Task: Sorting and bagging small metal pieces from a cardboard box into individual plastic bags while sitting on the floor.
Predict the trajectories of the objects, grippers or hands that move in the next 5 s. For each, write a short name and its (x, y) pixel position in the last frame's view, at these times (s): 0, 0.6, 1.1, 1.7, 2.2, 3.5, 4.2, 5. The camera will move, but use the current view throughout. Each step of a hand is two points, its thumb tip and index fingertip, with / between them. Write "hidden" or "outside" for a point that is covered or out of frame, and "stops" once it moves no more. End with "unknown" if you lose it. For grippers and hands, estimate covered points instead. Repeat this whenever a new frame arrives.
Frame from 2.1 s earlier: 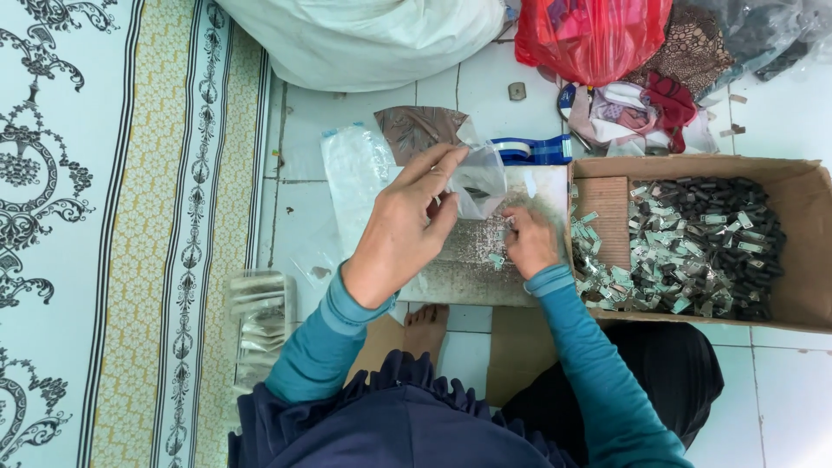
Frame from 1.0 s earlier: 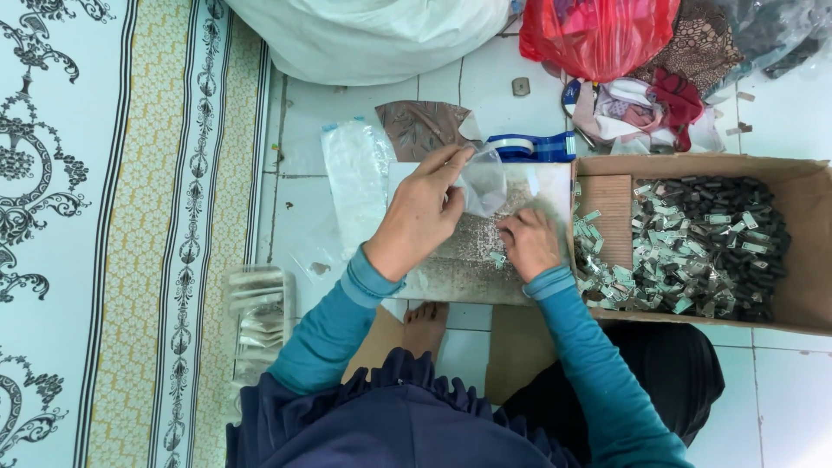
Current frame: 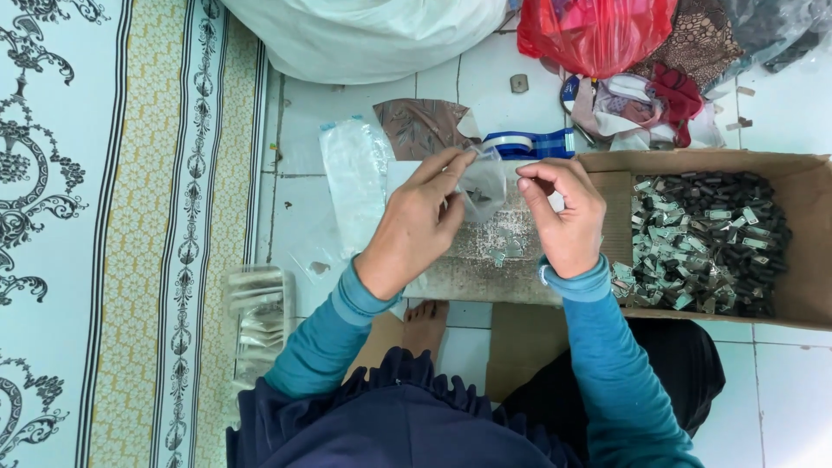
small clear plastic bag: (482, 183) (492, 187) (503, 208) (483, 169) (494, 176) (493, 174) (493, 173) (499, 178)
small metal piece: hidden hidden hidden hidden (523, 237) (507, 227) (518, 199) hidden
left hand: (456, 196)/(470, 151) (467, 201)/(482, 163) (478, 209)/(492, 173) (457, 182)/(469, 134) (467, 191)/(483, 144) (466, 189)/(479, 139) (464, 187)/(477, 135) (471, 193)/(484, 147)
right hand: (520, 179)/(520, 169) (501, 236)/(506, 229) (522, 191)/(532, 179) (511, 247)/(507, 238) (522, 237)/(525, 231) (506, 232)/(510, 226) (521, 201)/(522, 194) (540, 219)/(538, 205)

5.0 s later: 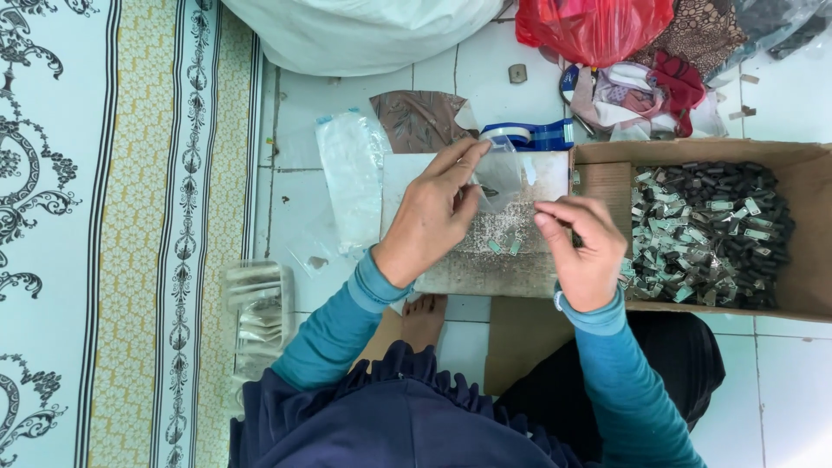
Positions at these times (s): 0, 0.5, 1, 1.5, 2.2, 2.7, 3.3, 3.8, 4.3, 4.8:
small metal piece: (515, 247) (518, 247) (521, 246) (538, 187) hidden hidden hidden hidden hidden hidden
small metal piece: hidden hidden hidden hidden (512, 234) (542, 187) hidden hidden hidden hidden
small metal piece: hidden hidden hidden hidden hidden hidden hidden (525, 210) (526, 169) hidden
left hand: (471, 190)/(485, 143) (469, 179)/(484, 126) (470, 180)/(482, 130) (483, 200)/(499, 157) (475, 194)/(489, 149) (479, 195)/(493, 149) (473, 174)/(480, 114) (476, 191)/(488, 140) (464, 187)/(474, 137) (467, 191)/(479, 144)
right hand: (541, 216)/(539, 202) (527, 201)/(526, 187) (515, 252)/(526, 241) (555, 182)/(556, 169) (511, 243)/(521, 231) (540, 194)/(546, 185) (516, 226)/(515, 216) (523, 214)/(529, 209) (527, 172)/(531, 163) (507, 247)/(511, 239)

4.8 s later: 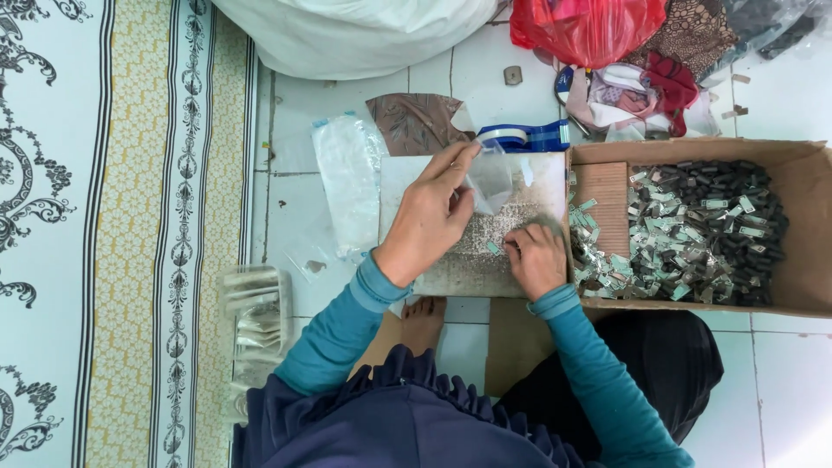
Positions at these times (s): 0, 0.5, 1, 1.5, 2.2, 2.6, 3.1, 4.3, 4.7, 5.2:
small clear plastic bag: (490, 178) (497, 169) (503, 181) (486, 167) (479, 173) (467, 176) (460, 182) (478, 222) (479, 226) (474, 219)
small metal piece: hidden (509, 245) (516, 180) hidden hidden hidden hidden hidden hidden hidden
small metal piece: (493, 247) (493, 247) (493, 247) (502, 230) (519, 200) hidden hidden hidden hidden hidden
left hand: (466, 191)/(478, 144) (472, 185)/(482, 134) (479, 193)/(492, 146) (463, 184)/(471, 129) (455, 188)/(466, 137) (445, 185)/(454, 131) (416, 159)/(414, 113) (459, 222)/(476, 205) (454, 229)/(469, 213) (452, 228)/(465, 218)
right hand: (506, 247)/(510, 238) (506, 249)/(508, 239) (519, 178)/(522, 162) (497, 247)/(504, 236) (521, 206)/(526, 200) (513, 191)/(511, 145) (479, 181)/(478, 175) (485, 244)/(492, 238) (488, 242)/(492, 235) (488, 239)/(495, 230)

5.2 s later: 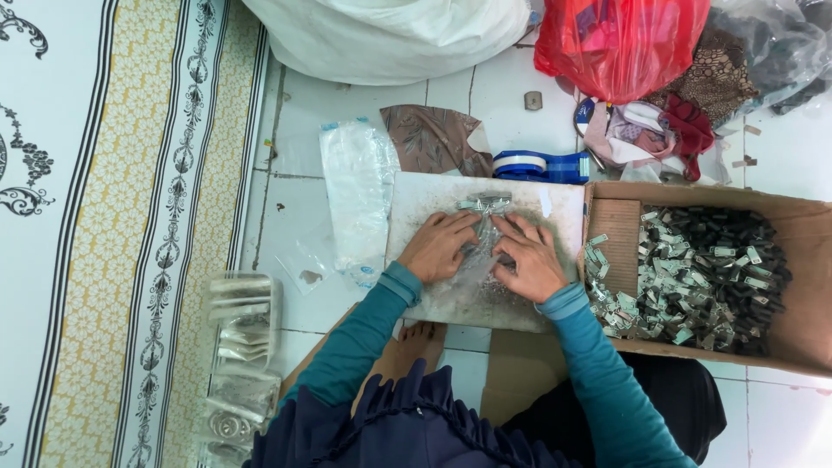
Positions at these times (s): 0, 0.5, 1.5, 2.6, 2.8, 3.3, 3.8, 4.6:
left hand: (458, 251)/(472, 242) (455, 238)/(472, 228) (464, 251)/(455, 230) (487, 293)/(487, 236) (486, 289)/(478, 234) (468, 269)/(474, 258) (478, 270)/(482, 261) (462, 230)/(457, 232)
right hand: (493, 266)/(500, 258) (510, 267)/(511, 261) (510, 231)/(523, 218) (496, 254)/(490, 236) (499, 255)/(492, 237) (504, 255)/(493, 236) (496, 270)/(491, 255) (507, 244)/(506, 233)

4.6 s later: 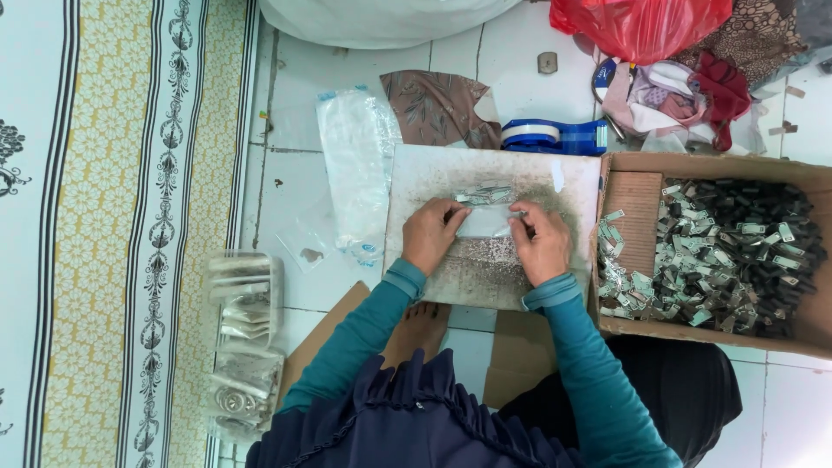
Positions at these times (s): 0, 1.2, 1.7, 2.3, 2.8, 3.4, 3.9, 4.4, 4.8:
left hand: (465, 208)/(460, 210) (477, 232)/(475, 223) (467, 221)/(458, 224) (460, 216)/(463, 213) (469, 220)/(469, 210) (458, 210)/(456, 211) (454, 205)/(463, 200) (465, 208)/(475, 192) (470, 226)/(479, 196)
right hand: (513, 223)/(513, 211) (503, 230)/(501, 221) (509, 218)/(514, 217) (511, 211)/(510, 208) (506, 217)/(507, 208) (507, 204)/(517, 206) (505, 199)/(520, 202) (500, 202)/(518, 204) (520, 183)/(524, 182)

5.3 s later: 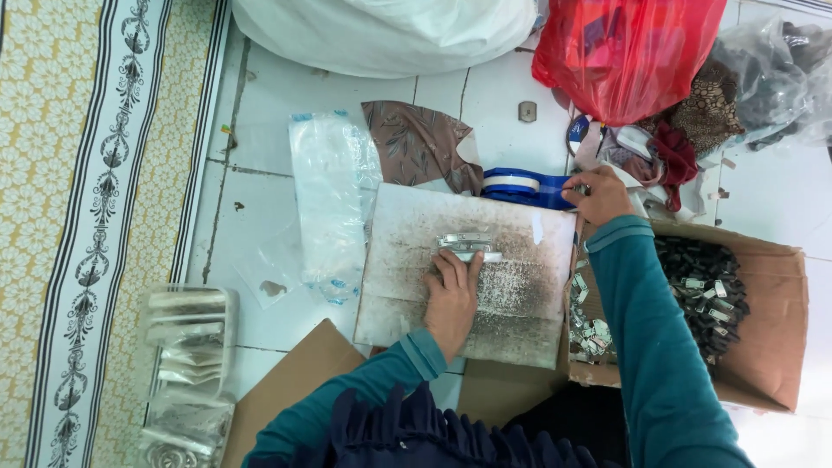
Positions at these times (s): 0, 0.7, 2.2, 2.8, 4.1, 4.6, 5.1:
small clear plastic bag: (467, 247) (468, 246) (470, 245) (463, 248) (469, 248) (370, 278) (175, 356)
strip of clear tape: hidden (569, 187) (600, 168) (478, 239) hidden hidden hidden
left hand: (463, 281)/(478, 248) (460, 281)/(479, 248) (465, 278)/(489, 247) (471, 279)/(483, 249) (454, 248)/(451, 253) (343, 269)/(347, 272) (148, 351)/(156, 343)
right hand: (564, 191)/(567, 182) (574, 191)/(571, 187) (604, 175)/(619, 151) (487, 255)/(473, 209) (483, 260)/(485, 250) (390, 278)/(389, 270) (212, 337)/(192, 346)

